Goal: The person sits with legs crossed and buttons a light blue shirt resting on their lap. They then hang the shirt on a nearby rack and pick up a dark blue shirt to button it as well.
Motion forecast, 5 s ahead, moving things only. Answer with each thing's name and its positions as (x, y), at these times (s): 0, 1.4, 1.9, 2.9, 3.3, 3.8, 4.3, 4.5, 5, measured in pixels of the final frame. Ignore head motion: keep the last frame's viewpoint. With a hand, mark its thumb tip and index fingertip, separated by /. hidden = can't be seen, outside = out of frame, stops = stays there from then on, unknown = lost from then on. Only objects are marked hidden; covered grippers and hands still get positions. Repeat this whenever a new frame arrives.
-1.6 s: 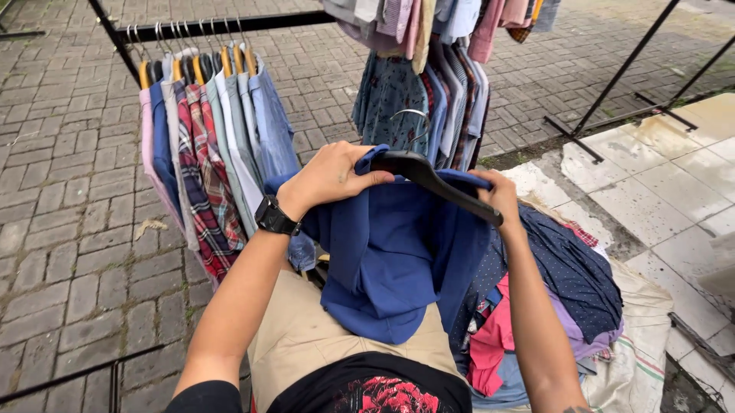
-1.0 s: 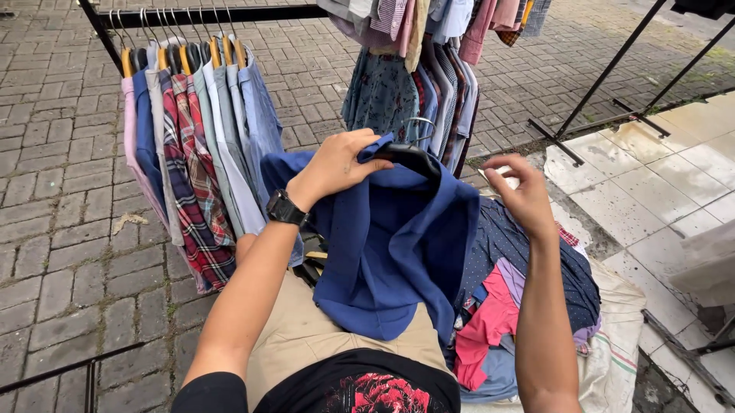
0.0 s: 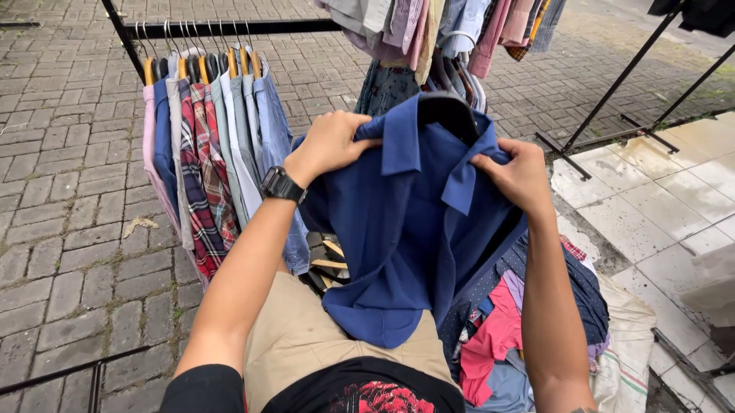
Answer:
dark blue button-up shirt: (404, 218) (354, 275) (347, 296) (347, 292) (348, 290) (346, 294) (342, 298) (340, 302) (337, 296)
black plastic hanger: (446, 109) (361, 196) (346, 248) (346, 245) (347, 242) (344, 245) (342, 246) (340, 247) (336, 250)
left hand: (382, 141)/(371, 126) (292, 270)/(298, 217) (344, 273)/(339, 258) (337, 263)/(336, 256) (331, 265)/(335, 241) (335, 260)/(332, 259) (358, 285)/(341, 279) (348, 293)/(344, 282) (357, 330)/(356, 324)
right hand: (470, 153)/(486, 162) (402, 217)/(420, 216) (363, 282)/(384, 277) (371, 267)/(375, 266) (360, 275)/(360, 263) (358, 269)/(359, 260) (389, 244)/(379, 238) (387, 246)/(386, 235) (377, 311)/(380, 306)

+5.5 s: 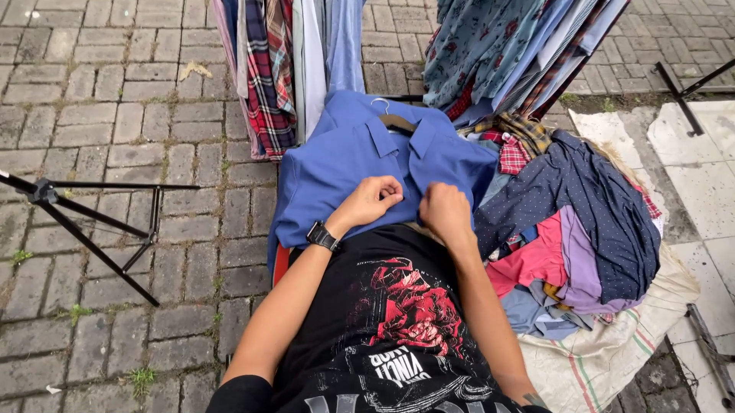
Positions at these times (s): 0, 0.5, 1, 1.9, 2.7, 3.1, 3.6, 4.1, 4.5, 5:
left hand: (399, 198)/(402, 198) (398, 191)/(400, 190) (405, 205)/(407, 197) (399, 190)/(400, 170) (403, 188)/(397, 171) (400, 186)/(391, 172) (403, 192)/(409, 157) (403, 186)/(410, 180) (411, 179)/(411, 185) (408, 179)/(410, 176)
right hand: (426, 194)/(431, 198) (418, 181)/(414, 175) (436, 166)/(422, 169) (427, 196)/(434, 183) (412, 187)/(411, 189) (408, 190)/(412, 186) (409, 194)/(411, 187) (414, 190)/(413, 183) stops

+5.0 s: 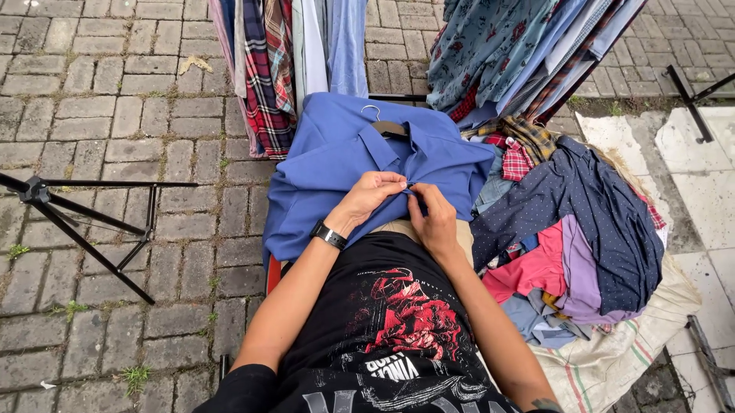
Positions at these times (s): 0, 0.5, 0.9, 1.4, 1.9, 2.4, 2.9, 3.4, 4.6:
dark blue button-up shirt: (377, 168) (378, 166) (368, 173) (372, 146) (426, 56) (459, 42) (502, 15) outside (376, 186)
black plastic hanger: (388, 128) (388, 128) (387, 129) (413, 49) outside outside outside outside hidden
left hand: (406, 184)/(409, 181) (412, 188)/(414, 186) (413, 194)/(412, 193) (386, 157)/(382, 156) (406, 154)/(380, 103) (415, 100)/(414, 95) (462, 91)/(399, 47) outside (372, 208)/(366, 199)
right hand: (413, 193)/(411, 188) (413, 194)/(411, 191) (435, 140)/(441, 115) (431, 89)/(444, 87) outside/(525, 2) outside/(586, 12) outside/(620, 8) (715, 3)/(686, 25) (387, 220)/(384, 215)

